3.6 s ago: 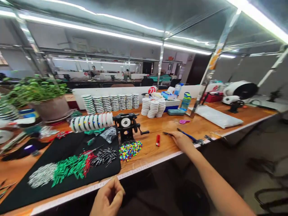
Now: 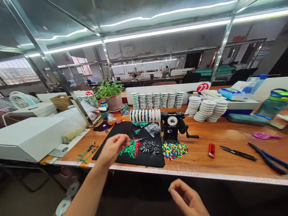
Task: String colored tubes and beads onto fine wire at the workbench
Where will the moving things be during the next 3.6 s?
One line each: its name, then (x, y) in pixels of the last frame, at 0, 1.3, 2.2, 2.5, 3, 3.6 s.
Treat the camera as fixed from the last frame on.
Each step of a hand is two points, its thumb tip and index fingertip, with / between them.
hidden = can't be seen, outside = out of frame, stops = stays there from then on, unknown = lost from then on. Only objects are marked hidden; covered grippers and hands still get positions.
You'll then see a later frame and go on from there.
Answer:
left hand: (128, 135)/(130, 142) (166, 187)/(161, 187) (167, 190)/(163, 190) (165, 187)/(160, 185) (168, 193)/(165, 196) (165, 189)/(163, 195)

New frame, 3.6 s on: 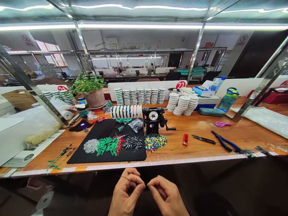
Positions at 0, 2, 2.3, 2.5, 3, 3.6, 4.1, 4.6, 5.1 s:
fine dark wire: (146, 185) hidden hidden hidden hidden (149, 179) (145, 187) (149, 184) (145, 187)
thin red tube: hidden hidden hidden (115, 139) (127, 159) (147, 188) (148, 203) (149, 196) (144, 184)
left hand: (144, 183)/(144, 189) (113, 146)/(112, 150) (116, 137)/(114, 138) (116, 136)/(114, 136) (128, 157)/(127, 160) (149, 190)/(150, 186) (149, 195)/(143, 188) (151, 190)/(150, 198) (146, 183)/(145, 192)

